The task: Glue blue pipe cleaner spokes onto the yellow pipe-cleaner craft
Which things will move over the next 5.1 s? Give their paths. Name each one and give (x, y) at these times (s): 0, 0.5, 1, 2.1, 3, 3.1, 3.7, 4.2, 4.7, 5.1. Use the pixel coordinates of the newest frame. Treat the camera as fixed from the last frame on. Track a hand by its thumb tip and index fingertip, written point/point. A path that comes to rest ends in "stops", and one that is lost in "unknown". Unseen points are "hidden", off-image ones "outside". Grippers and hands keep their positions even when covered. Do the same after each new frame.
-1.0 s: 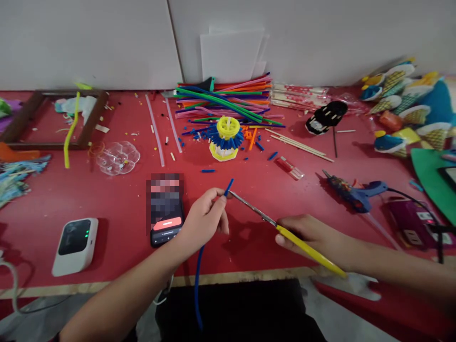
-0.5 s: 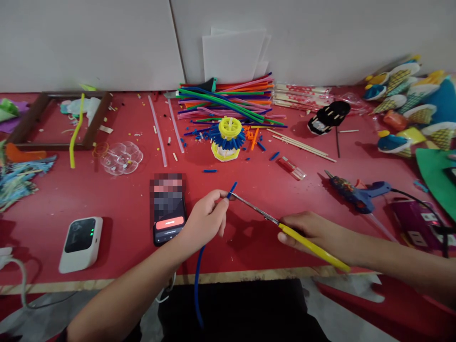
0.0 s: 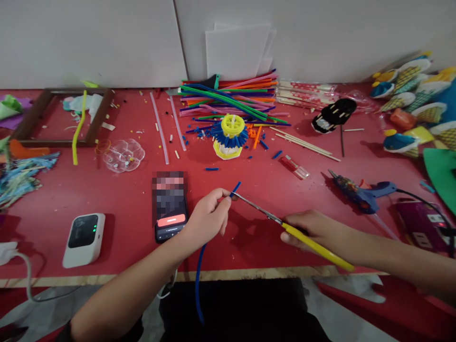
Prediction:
scissors with yellow and red handles: (284, 225) (285, 221) (284, 222) (292, 233) (290, 229) (290, 230) (288, 229) (288, 229) (296, 218) (309, 196)
long blue pipe cleaner: (201, 256) (203, 255) (202, 256) (203, 259) (204, 256) (206, 257) (205, 258) (203, 258) (203, 265) (212, 253)
left hand: (229, 199)/(234, 205) (229, 198)/(231, 207) (229, 201)/(231, 209) (238, 200)/(231, 207) (233, 198)/(229, 205) (232, 198)/(229, 205) (232, 199)/(230, 206) (231, 199)/(230, 206) (234, 199)/(230, 205) (227, 195)/(225, 200)
right hand: (275, 238)/(300, 243) (268, 234)/(297, 239) (268, 236)/(301, 242) (274, 244)/(304, 245) (273, 240)/(303, 245) (272, 240)/(302, 245) (271, 238)/(299, 243) (270, 240)/(298, 245) (277, 228)/(308, 230) (317, 191)/(315, 191)

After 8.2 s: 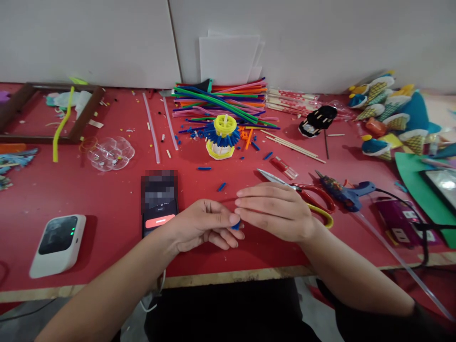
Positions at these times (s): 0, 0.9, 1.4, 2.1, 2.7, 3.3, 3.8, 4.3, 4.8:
scissors with yellow and red handles: (301, 192) (301, 192) (301, 192) (301, 192) (301, 192) (295, 195) (300, 239) (296, 237) (295, 232)
long blue pipe cleaner: (237, 225) (233, 168) (226, 165) (230, 166) (228, 167) (237, 168) (240, 169) (243, 171) (245, 171)
short blue pipe cleaner pieces: (236, 226) (238, 209) (236, 198) hidden hidden (236, 207) (238, 211) stops
left hand: (248, 223)/(237, 230) (243, 214)/(241, 220) (240, 204)/(233, 212) (243, 206)/(237, 212) (247, 216)/(242, 218) (241, 215)/(242, 221) (247, 221)/(244, 228) (248, 225)/(241, 236) (244, 222)/(241, 234)
right hand: (247, 216)/(239, 220) (235, 217)/(225, 202) (230, 218)/(230, 196) (231, 217)/(224, 201) (234, 214)/(226, 206) (313, 209)/(307, 207) (289, 253)/(301, 255) (285, 254)/(299, 251) (284, 250)/(306, 251)

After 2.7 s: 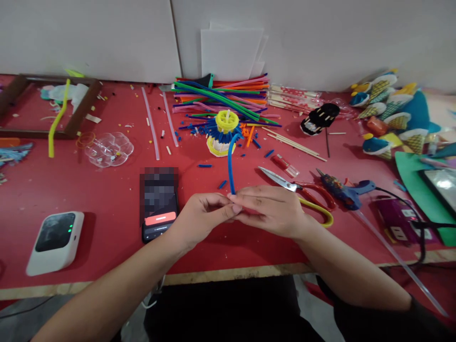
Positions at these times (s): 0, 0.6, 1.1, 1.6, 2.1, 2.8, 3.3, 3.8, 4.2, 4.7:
scissors with yellow and red handles: (298, 190) (295, 193) (301, 237) (297, 235) (297, 229) (296, 227) (297, 222) (313, 183) stops
long blue pipe cleaner: (230, 163) (238, 164) (242, 165) (245, 167) (246, 168) (248, 168) (247, 161) (247, 161) (252, 161) (239, 135)
short blue pipe cleaner pieces: hidden (238, 206) (239, 210) (239, 213) (239, 211) (239, 209) (240, 212) (221, 182) (216, 181) (232, 195)
left hand: (248, 214)/(243, 216) (242, 212)/(243, 219) (248, 218)/(245, 225) (250, 222)/(242, 234) (245, 219)/(242, 232) (247, 218)/(241, 224) (249, 218)/(241, 226) (230, 184)/(226, 190) (226, 182)/(220, 188) (241, 198)/(237, 204)
right hand: (235, 212)/(227, 204) (313, 207)/(307, 205) (290, 251)/(301, 252) (286, 251)/(299, 248) (284, 248)/(306, 248) (283, 244)/(305, 248) (282, 237)/(305, 237) unknown

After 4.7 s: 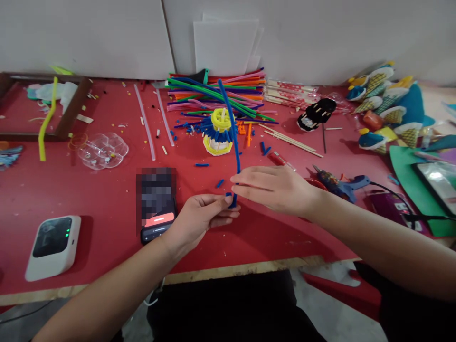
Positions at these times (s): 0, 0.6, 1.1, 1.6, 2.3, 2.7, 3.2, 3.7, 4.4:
scissors with yellow and red handles: (313, 183) (313, 183) (313, 183) (313, 183) (313, 183) (313, 183) (294, 198) (300, 215) (291, 230)
long blue pipe cleaner: (234, 138) (226, 140) (213, 145) (212, 149) (225, 138) (221, 128) (236, 132) (247, 135) (253, 154)
left hand: (239, 198)/(234, 204) (242, 200)/(237, 205) (240, 198)/(239, 204) (238, 198)/(239, 206) (240, 203)/(239, 206) (239, 203)/(235, 203) (235, 201)/(237, 202) (233, 200)/(237, 204) (239, 209)/(240, 215)
right hand: (245, 191)/(236, 193) (241, 195)/(230, 197) (230, 213)/(220, 197) (231, 205)/(218, 200) (230, 209)/(216, 197) (232, 217)/(218, 199) (316, 204)/(305, 200) (295, 229)/(310, 235) (283, 246)/(305, 243)

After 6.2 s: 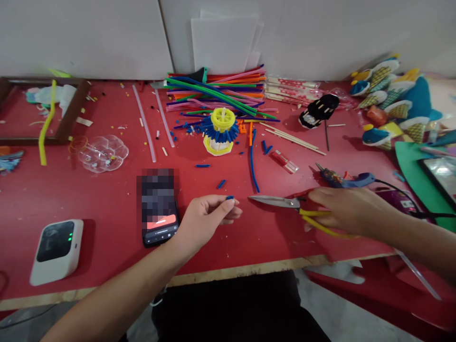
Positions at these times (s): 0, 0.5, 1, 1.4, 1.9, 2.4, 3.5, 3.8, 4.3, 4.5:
scissors with yellow and red handles: (300, 206) (308, 187) (308, 187) (308, 187) (308, 187) (308, 187) (304, 205) (296, 212) (300, 221) (299, 222)
long blue pipe cleaner: (252, 160) (252, 156) (247, 157) (233, 157) (220, 151) (222, 151) (236, 146) (250, 146) (260, 154) (266, 157)
short blue pipe cleaner pieces: (230, 198) (229, 196) (229, 197) (227, 197) (225, 194) (224, 194) (231, 200) (233, 201) (238, 206) (239, 208)
left hand: (237, 200)/(237, 209) (242, 200)/(238, 206) (239, 199)/(237, 203) (238, 197)/(236, 202) (234, 197)/(235, 204) (233, 195)/(234, 203) (235, 203)/(241, 203) (237, 204)/(241, 203) (240, 209)/(245, 207) (242, 211)/(249, 210)
right hand: (301, 216)/(311, 213) (260, 186)/(248, 187) (247, 199)/(240, 199) (238, 202)/(224, 194) (226, 207)/(220, 197) (228, 206)/(218, 196) (318, 204)/(317, 207) (305, 212)/(301, 207) (289, 236)/(300, 216) (290, 237)/(299, 215)

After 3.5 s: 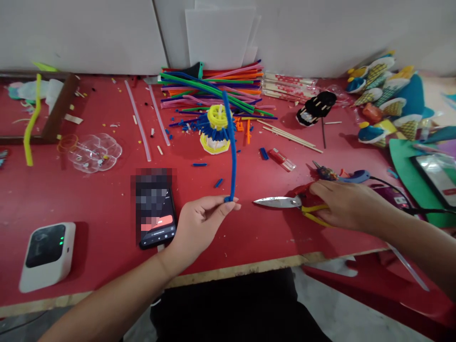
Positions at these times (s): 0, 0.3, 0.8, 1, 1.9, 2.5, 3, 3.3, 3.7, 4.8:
scissors with yellow and red handles: (301, 203) (294, 211) (297, 220) (297, 220) (295, 216) (293, 217) (293, 216) (294, 206) (288, 202) (288, 202)
long blue pipe cleaner: (233, 144) (247, 145) (258, 153) (264, 155) (259, 156) (250, 156) (235, 141) stops
short blue pipe cleaner pieces: (229, 199) (230, 201) (235, 205) (237, 207) (237, 208) (236, 206) (234, 206) (233, 202) (231, 203) (226, 201)
blue hot glue gun: (341, 177) (341, 177) (341, 177) (341, 177) (341, 177) (341, 177) (341, 177) (341, 177) (341, 177) (422, 141)
left hand: (233, 203)/(239, 203) (234, 204)/(239, 202) (237, 209)/(243, 207) (239, 211)/(247, 210) (239, 213)/(248, 216) (239, 213)/(246, 216) (237, 210)/(241, 216) (224, 204)/(238, 200) (224, 203)/(231, 202) (227, 129)/(211, 107)
right hand: (315, 202)/(314, 205) (302, 210)/(298, 206) (286, 234)/(297, 215) (287, 236)/(296, 213) (284, 228)/(302, 215) (283, 224)/(301, 217) (280, 222)/(300, 221) (294, 212)/(302, 208) (317, 202)/(313, 196) (373, 155)/(360, 146)

